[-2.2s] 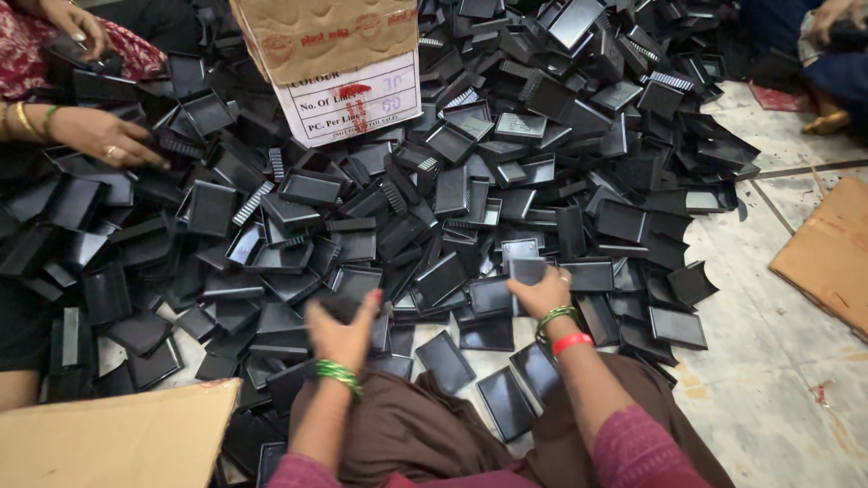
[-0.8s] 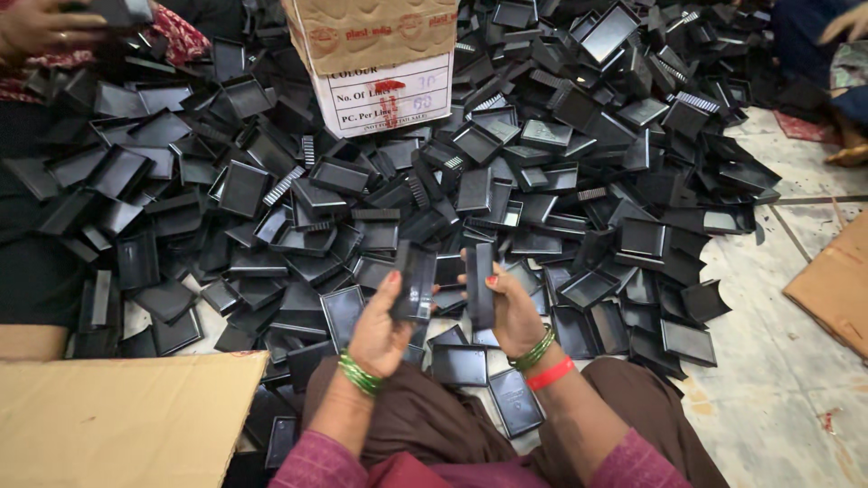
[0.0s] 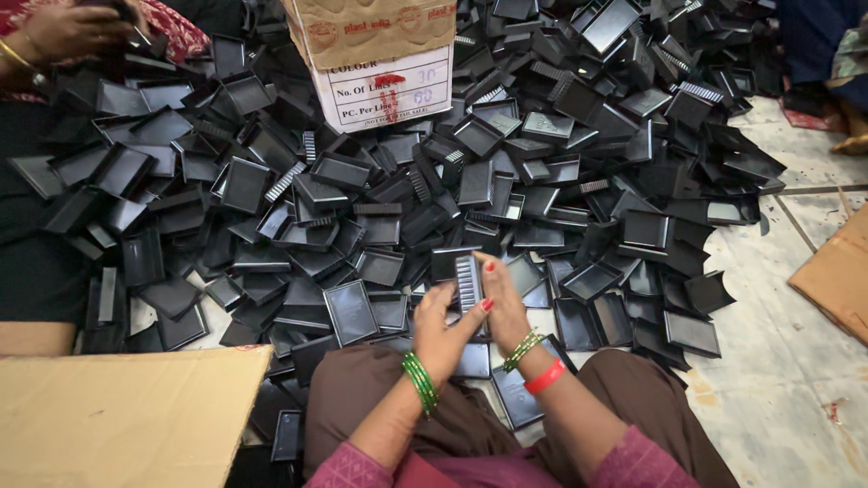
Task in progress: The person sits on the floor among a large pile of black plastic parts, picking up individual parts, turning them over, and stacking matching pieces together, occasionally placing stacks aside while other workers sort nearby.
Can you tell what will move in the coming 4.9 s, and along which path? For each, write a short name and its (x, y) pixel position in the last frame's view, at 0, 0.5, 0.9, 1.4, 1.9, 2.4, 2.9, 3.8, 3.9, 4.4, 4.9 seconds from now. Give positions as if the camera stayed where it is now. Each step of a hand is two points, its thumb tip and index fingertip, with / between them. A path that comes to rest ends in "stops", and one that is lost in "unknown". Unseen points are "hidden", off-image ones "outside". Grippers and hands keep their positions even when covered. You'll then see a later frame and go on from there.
black ribbed plastic case half: (464, 287) (515, 399) hidden hidden hidden hidden hidden hidden hidden hidden hidden
black plastic case cover: (476, 290) (517, 397) (500, 411) (500, 411) (500, 411) (500, 411) (500, 411) hidden hidden hidden hidden
black ribbed plastic case half: (469, 359) (469, 359) (466, 362) (438, 319) (453, 323) (436, 309) (451, 334) (502, 411) stops
black plastic case cover: hidden hidden (588, 281) (537, 281) (463, 318) (442, 310) (454, 335) (502, 411) stops
black plastic case cover: hidden hidden hidden hidden (566, 279) (566, 279) (566, 279) (566, 279) (566, 279) (563, 298) (620, 264)
left hand: (482, 305)/(466, 284) (477, 366)/(465, 343) (461, 366)/(467, 345) (417, 305)/(428, 295) (440, 298)/(442, 291) (418, 295)/(442, 302) (430, 301)/(433, 321) (445, 346)/(442, 329) (441, 345)/(437, 332) (455, 344)/(447, 335) (329, 230)/(292, 225)
right hand: (493, 265)/(477, 256) (496, 361)/(510, 351) (560, 286)/(601, 269) (536, 280)/(543, 269) (464, 300)/(463, 277) (442, 317)/(447, 288) (454, 345)/(449, 310) (551, 358)/(555, 347) (551, 353)/(552, 347) (575, 283)/(586, 287) (639, 274)/(610, 254)

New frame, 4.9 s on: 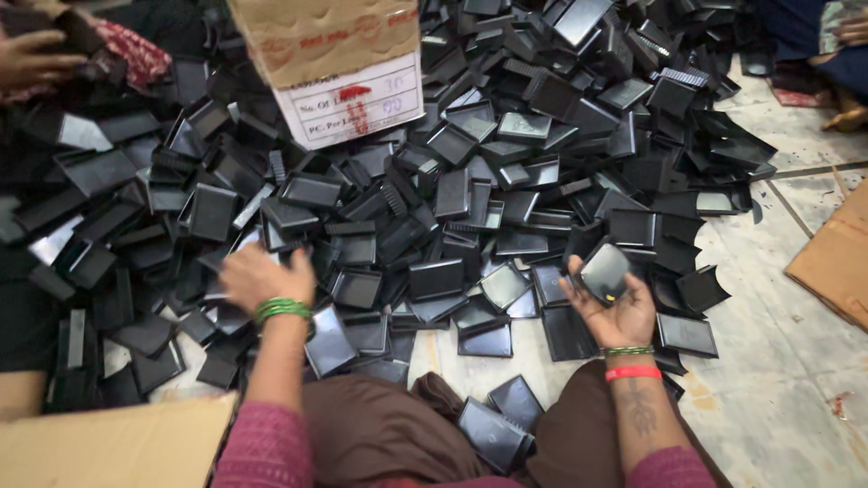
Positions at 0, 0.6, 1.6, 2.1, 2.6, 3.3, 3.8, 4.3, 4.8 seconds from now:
black plastic case cover: (604, 271) (576, 268) (451, 332) (466, 340) (506, 428) (473, 419) stops
black ribbed plastic case half: hidden (419, 219) (435, 334) (462, 343) (505, 429) (473, 419) stops
black plastic tray piece: hidden hidden (405, 263) (405, 263) (405, 263) (410, 295) (439, 359) hidden hidden
black plastic case cover: (505, 285) (505, 285) (505, 285) (505, 285) (505, 285) (500, 287) (568, 269) (469, 343) (466, 338)
black ribbed plastic case half: hidden hidden hidden hidden hidden hidden (488, 478) (446, 354) (448, 352)
left hand: (304, 251)/(265, 249) (424, 247)/(410, 245) (432, 308)/(444, 295) (471, 326)/(463, 324) (451, 338)/(424, 330) (402, 301)/(399, 287) (531, 480)/(501, 443) (440, 308)/(462, 315) (432, 309)/(453, 315)
right hand: (628, 275)/(597, 254) (593, 272)/(558, 276) (454, 317)/(458, 268) (485, 296)/(481, 283) (483, 381)/(498, 375) (511, 302)/(505, 288) (589, 262)/(573, 257) (483, 306)/(473, 298) (465, 321)/(462, 289)

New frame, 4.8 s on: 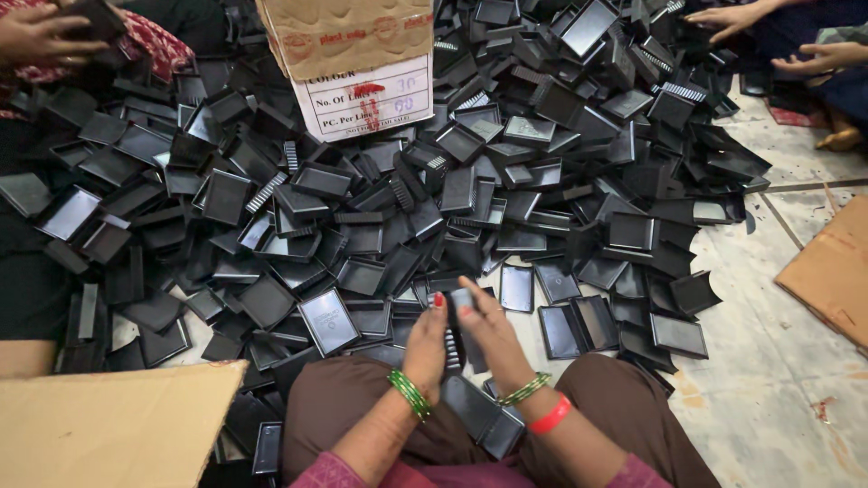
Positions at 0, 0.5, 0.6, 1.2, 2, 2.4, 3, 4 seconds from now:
black plastic case cover: (468, 325) (456, 331) (464, 329) (483, 401) (479, 408) hidden hidden hidden
black ribbed plastic case half: (449, 342) (454, 334) (459, 327) (483, 401) (479, 408) hidden hidden hidden
black ribbed plastic case half: (458, 191) (458, 191) (458, 191) (458, 191) (458, 191) (460, 189) (457, 218) (419, 331)
left hand: (434, 301)/(453, 310) (444, 309)/(452, 306) (470, 316)/(461, 308) (454, 353)/(430, 343) (432, 327)/(431, 327) (441, 328)/(439, 330) (438, 304)/(435, 312) (422, 292)/(436, 306)
right hand: (466, 313)/(464, 283) (472, 306)/(457, 282) (484, 298)/(468, 284) (466, 369)/(482, 366) (480, 235)/(499, 220) (449, 218)/(465, 181) (462, 240)/(467, 217) (499, 299)/(520, 297)

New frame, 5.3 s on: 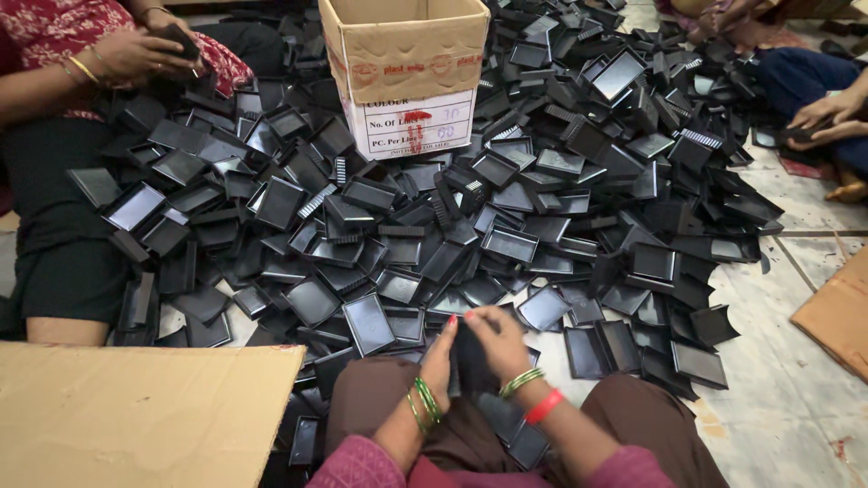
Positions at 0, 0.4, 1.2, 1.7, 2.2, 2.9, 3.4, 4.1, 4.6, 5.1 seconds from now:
black ribbed plastic case half: (456, 359) (450, 356) (462, 361) (461, 362) (499, 402) (497, 413) stops
black plastic case cover: (476, 355) (462, 356) (469, 360) (467, 361) (499, 401) (497, 413) stops
black plastic case cover: (544, 308) (544, 308) (544, 308) (544, 308) (544, 308) (546, 310) (534, 315) (548, 313) (449, 354) (456, 349)
left hand: (449, 321)/(469, 322) (434, 315)/(452, 321) (440, 326)/(450, 326) (457, 326)/(462, 338) (473, 341)/(455, 343) (472, 346)/(469, 347) (458, 322)/(463, 327) (450, 318)/(465, 329) (422, 314)/(451, 324) (435, 319)/(459, 329)
right hand: (471, 316)/(469, 313) (453, 333)/(453, 309) (453, 328)/(447, 313) (473, 321)/(460, 312) (479, 351)/(489, 353) (542, 306)/(550, 308) (548, 301)/(555, 298) (566, 307)/(566, 301) (470, 314)/(473, 290) (504, 266)/(529, 232)

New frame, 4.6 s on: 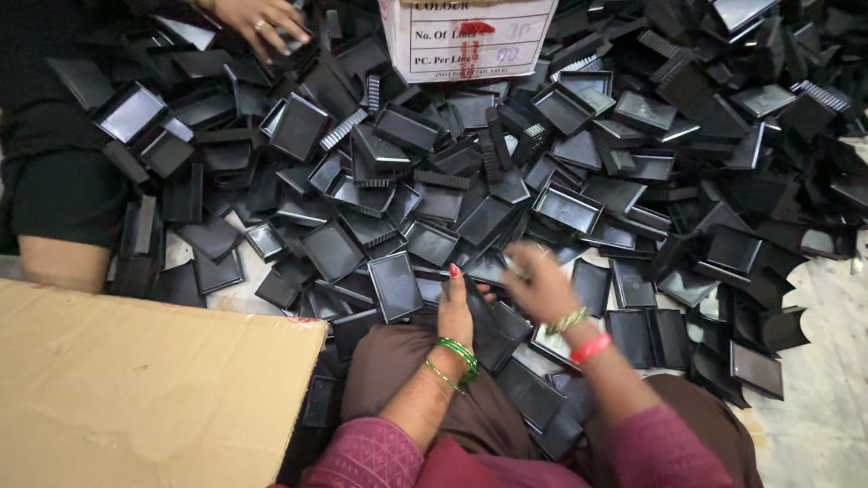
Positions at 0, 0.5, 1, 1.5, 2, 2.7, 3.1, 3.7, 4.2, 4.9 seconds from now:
black plastic case cover: (479, 320) (486, 314) (499, 306) (492, 299) (491, 309) (526, 314) (526, 362) (518, 373) stops
black ribbed plastic case half: hidden (563, 209) (524, 298) (499, 305) (498, 311) (529, 316) (526, 363) (518, 373) stops
left hand: (450, 268)/(480, 280) (463, 274)/(487, 285) (491, 259)/(505, 269) (486, 238)/(511, 259) (468, 236)/(513, 258) (532, 252)/(511, 272) (498, 249)/(492, 261) (498, 255)/(496, 260) (513, 255)/(512, 261) (489, 241)/(505, 246)
right hand: (504, 274)/(511, 249) (549, 225)/(584, 188) (538, 295)/(558, 280) (497, 277)/(505, 243) (495, 276)/(498, 245) (521, 309)/(523, 284) (522, 352)/(523, 336) (548, 364)/(549, 338) (583, 247)/(596, 239) (541, 318)/(546, 295)

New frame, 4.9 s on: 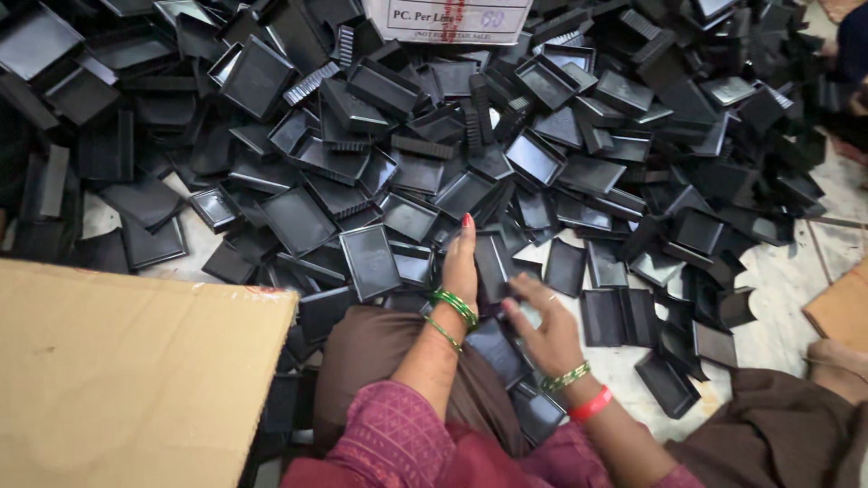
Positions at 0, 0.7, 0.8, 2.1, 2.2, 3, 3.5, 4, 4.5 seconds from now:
black plastic tray piece: (491, 268) (483, 243) (470, 257) (478, 242) (479, 241) (493, 260) (495, 270) (495, 278) (417, 217)
black curved plastic cover: (564, 267) (564, 267) (564, 267) (494, 239) (490, 234) (501, 260) (502, 273) (503, 281) (556, 275)
left hand: (461, 219)/(476, 226) (465, 224)/(483, 234) (452, 219)/(472, 236) (473, 228)/(479, 240) (477, 231)/(478, 236) (495, 231)/(485, 233) (491, 233)/(497, 240) (490, 232)/(494, 242) (361, 208)/(436, 196)
right hand: (513, 298)/(519, 275) (501, 258)/(496, 243) (490, 245)/(489, 233) (486, 268)/(505, 234) (488, 264)/(501, 233) (500, 253)/(502, 224) (505, 243)/(511, 222) (503, 242)/(509, 220) (570, 241)/(560, 245)

